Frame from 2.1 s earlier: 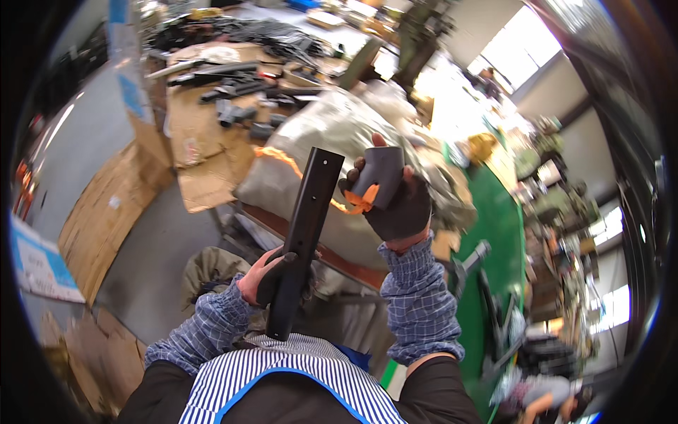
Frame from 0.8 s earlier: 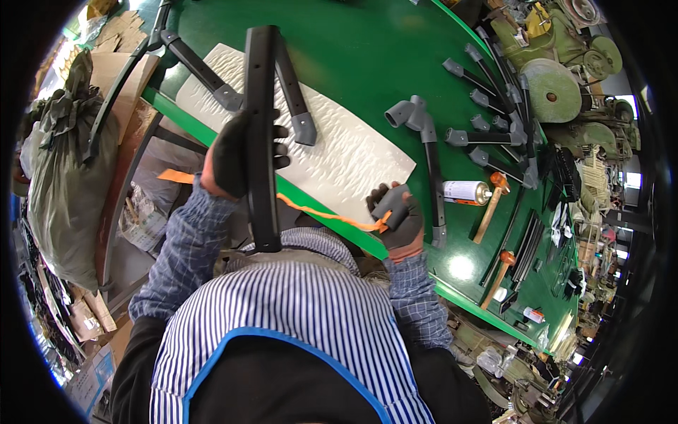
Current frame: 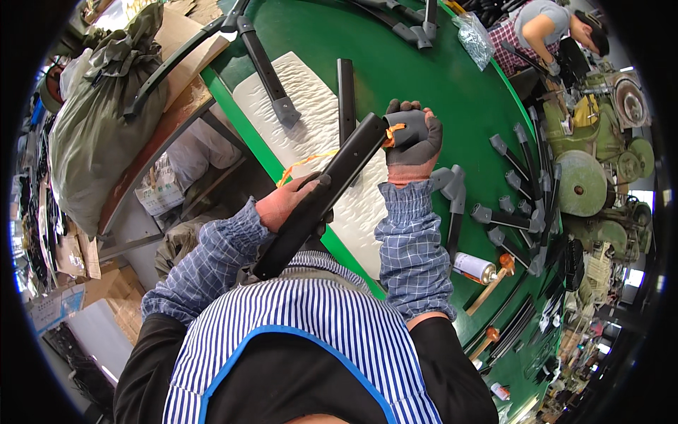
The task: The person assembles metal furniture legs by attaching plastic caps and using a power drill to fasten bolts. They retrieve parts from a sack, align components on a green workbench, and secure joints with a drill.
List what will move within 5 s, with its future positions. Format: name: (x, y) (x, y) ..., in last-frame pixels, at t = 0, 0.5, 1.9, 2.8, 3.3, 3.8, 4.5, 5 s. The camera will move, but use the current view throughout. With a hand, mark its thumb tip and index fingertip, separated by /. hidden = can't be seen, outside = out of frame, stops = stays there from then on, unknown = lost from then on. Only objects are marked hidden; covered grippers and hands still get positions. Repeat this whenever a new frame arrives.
black curved metal tube with holes: (321, 198) (308, 213) (307, 132) (310, 118) (280, 196) (134, 256) (237, 385) (221, 357)
grey plastic connector with orange ribbon: (406, 129) (377, 123) (344, 202) (363, 223) (334, 194) (296, 160) (170, 151) (165, 322)
left hand: (319, 181)/(331, 181) (307, 205)/(316, 201) (301, 126)/(307, 129) (305, 108)/(311, 98) (271, 208)/(287, 203) (123, 257)/(140, 249) (216, 386)/(222, 376) (203, 357)/(211, 346)
right hand: (433, 116)/(424, 110) (385, 99)/(385, 97) (360, 209)/(352, 198) (363, 230)/(364, 222) (317, 193)/(325, 174) (295, 152)/(290, 145) (153, 152)/(153, 150) (154, 321)/(153, 324)

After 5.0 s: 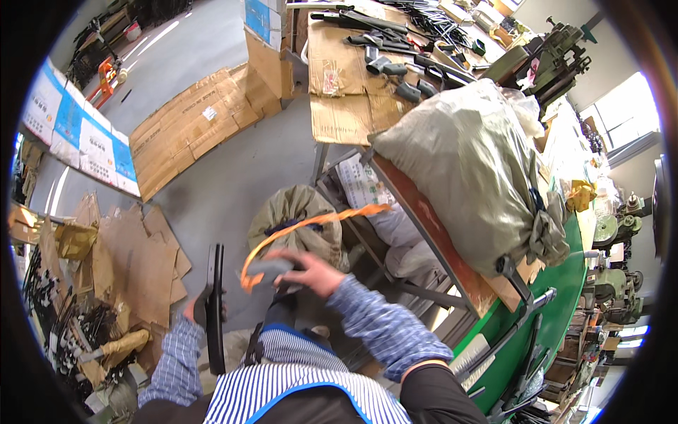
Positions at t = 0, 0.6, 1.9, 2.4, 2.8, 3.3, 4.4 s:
black curved metal tube with holes: (214, 310) (211, 305) (233, 293) (238, 287) (273, 226) (448, 359) (438, 403)
grey plastic connector with orange ribbon: (270, 271) (289, 245) (300, 225) stops
grey plastic elbow connector: (409, 92) (409, 92) (407, 78) (405, 94) (441, 133) (470, 405) (433, 404)
grey plastic elbow connector: (428, 89) (428, 89) (427, 74) (415, 101) (471, 151) outside outside
left hand: (208, 282)/(223, 292) (211, 290)/(220, 299) (216, 283)/(232, 277) (224, 279)/(239, 272) (262, 215)/(283, 216) (456, 356)/(452, 362) (451, 402)/(439, 402)
right hand: (284, 281)/(271, 261) (290, 250)/(300, 237) (407, 88)/(416, 78) (407, 104)/(411, 95) (493, 150)/(465, 145) outside outside

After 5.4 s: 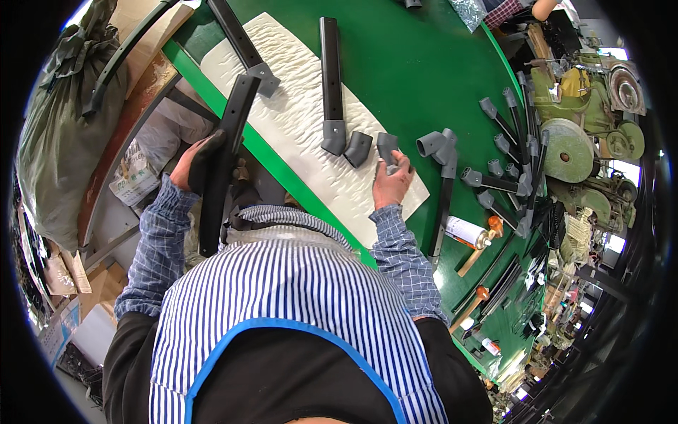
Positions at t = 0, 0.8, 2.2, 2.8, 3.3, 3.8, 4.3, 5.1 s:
black curved metal tube with holes: (220, 162) (224, 204) (229, 248) (289, 132) (311, 105) (294, 112) stops
grey plastic elbow connector: (358, 148) (358, 148) (342, 145) (370, 185) (383, 171) (376, 150) (377, 181) (150, 277)
grey plastic elbow connector: (388, 151) (390, 156) (367, 131) (388, 172) (400, 164) (377, 162) (381, 161) (143, 249)
left hand: (217, 134)/(236, 141) (219, 181)/(230, 186) (218, 227)/(230, 227) (297, 106)/(290, 103) (321, 101)/(305, 83) (214, 253)/(211, 250) (189, 281)/(190, 279) (158, 278)/(151, 273)
right hand: (378, 159)/(393, 153) (393, 165)/(402, 146) (330, 149)/(351, 125) (361, 195)/(377, 171) (370, 178)/(390, 162) (369, 153)/(384, 139) (365, 152)/(372, 156) (133, 247)/(140, 249)

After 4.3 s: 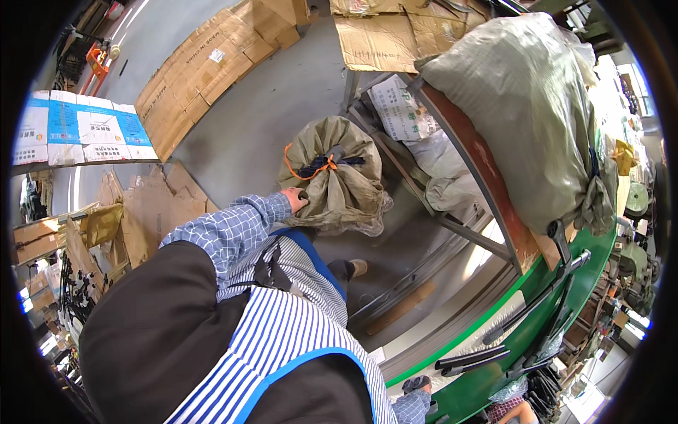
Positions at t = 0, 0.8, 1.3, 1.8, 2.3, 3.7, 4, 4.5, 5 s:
grey plastic elbow connector: (413, 385) (349, 192) (337, 161) (327, 155) (322, 153) (327, 196) (359, 242) (331, 195) (399, 228)
grey plastic elbow connector: (424, 384) (383, 185) (366, 155) (365, 162) (361, 172) (340, 185) (369, 243) (342, 194) (416, 227)
left hand: (309, 203)/(304, 195) (347, 203)/(350, 186) (332, 169)/(322, 163) (326, 148)/(321, 147) (325, 146)/(320, 138) (321, 199)/(326, 189) (330, 234)/(333, 210) (302, 154)/(308, 136) (320, 226)/(319, 222)
right hand: (429, 373)/(426, 377) (389, 169)/(379, 171) (369, 153)/(369, 148) (372, 156)/(372, 158) (370, 167)/(369, 164) (342, 184)/(338, 182) (374, 234)/(362, 231) (343, 193)/(348, 189) (426, 222)/(405, 199)

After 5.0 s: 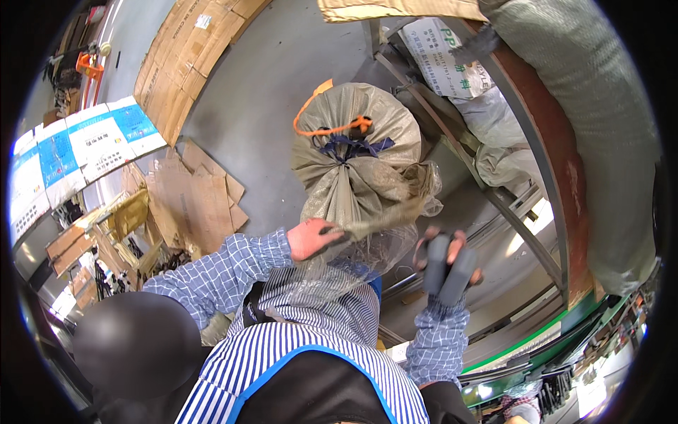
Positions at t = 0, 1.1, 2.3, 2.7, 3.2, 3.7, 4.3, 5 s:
grey plastic elbow connector: (436, 264) (372, 257) (420, 219) (442, 201) (388, 240) (389, 172) hidden hidden
grey plastic elbow connector: (458, 276) (372, 276) (433, 221) (455, 208) (423, 199) (371, 186) hidden hidden
small olive woven sack with blue tie: (358, 164) (351, 160) (359, 178) (360, 165) (349, 167) (349, 159) (351, 169) (363, 183)
left hand: (337, 241)/(338, 230) (330, 187)/(340, 174) (342, 203)/(338, 186) (343, 222)/(340, 199) (300, 212)/(304, 156) (362, 195)/(341, 160) (280, 212)/(284, 188) (310, 274)/(314, 269)
right hand: (473, 268)/(450, 231) (372, 279)/(361, 235) (420, 215)/(407, 193) (457, 189)/(445, 170) (374, 225)/(377, 213) (407, 148)/(360, 115) (339, 170)/(344, 149) (395, 97)/(395, 95)

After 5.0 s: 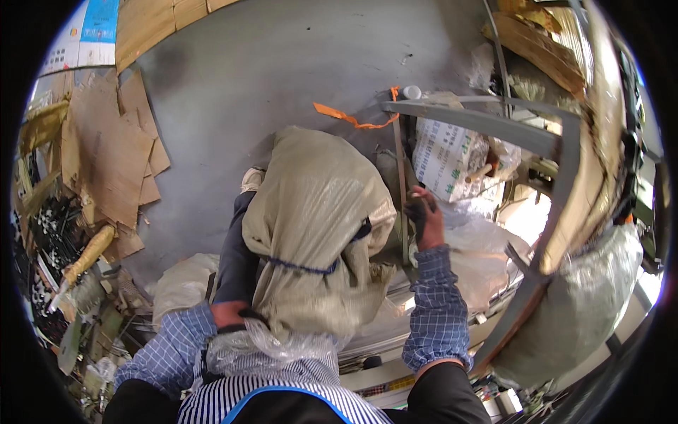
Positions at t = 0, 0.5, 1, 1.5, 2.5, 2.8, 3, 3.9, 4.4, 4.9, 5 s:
grey plastic connector with orange ribbon: (396, 98) (396, 98) (403, 95) (432, 156) (355, 207) (374, 330) (391, 383) outside outside (335, 416) (323, 412)
small olive woven sack with blue tie: (316, 233) (323, 220) (318, 217) (320, 216) (308, 211) (318, 225) (354, 249) (354, 249) hidden hidden hidden
left hand: (249, 323)/(247, 312) (284, 274)/(291, 264) (287, 243)/(291, 233) (276, 262)/(282, 249) (290, 226)/(293, 206) (234, 283)/(250, 255) (320, 361)/(363, 346) (389, 418)/(401, 412) (390, 411)/(396, 404) (396, 389)/(399, 386) (395, 391)/(398, 386)
right hand: (416, 196)/(413, 190) (418, 126)/(419, 123) (408, 100)/(413, 94) (429, 165)/(436, 159) (319, 238)/(346, 222) (358, 326)/(378, 321) (383, 383)/(393, 373) outside/(352, 423) outside (341, 416)/(330, 420) (331, 413)/(318, 416)

